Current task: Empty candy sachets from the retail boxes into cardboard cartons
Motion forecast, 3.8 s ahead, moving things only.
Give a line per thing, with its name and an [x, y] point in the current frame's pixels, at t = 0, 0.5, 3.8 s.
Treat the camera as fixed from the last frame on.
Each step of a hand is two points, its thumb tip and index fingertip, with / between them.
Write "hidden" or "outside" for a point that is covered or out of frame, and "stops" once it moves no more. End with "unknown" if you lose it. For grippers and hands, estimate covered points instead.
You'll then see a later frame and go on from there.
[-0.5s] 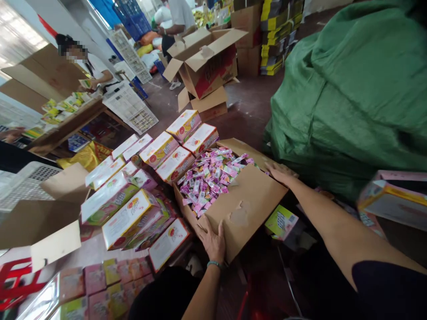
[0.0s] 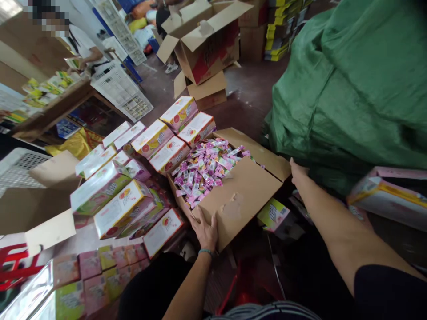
brown cardboard carton of pink candy sachets: [223, 185] [218, 177] [235, 204]
left hand: [212, 213]/[197, 206] [215, 207]/[198, 201] [203, 214]/[189, 214]

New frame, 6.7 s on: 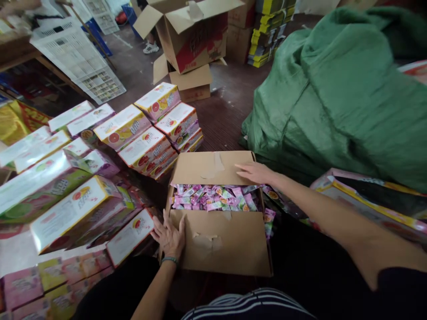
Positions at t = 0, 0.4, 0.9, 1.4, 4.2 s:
brown cardboard carton of pink candy sachets: [217, 209] [212, 207] [217, 200] [213, 204] [211, 202]
left hand: [181, 218]/[162, 212] [212, 199]/[208, 182] [209, 198]/[206, 182] [212, 199]/[207, 182] [208, 246]/[204, 225]
right hand: [240, 174]/[235, 168] [233, 181]/[228, 175] unknown

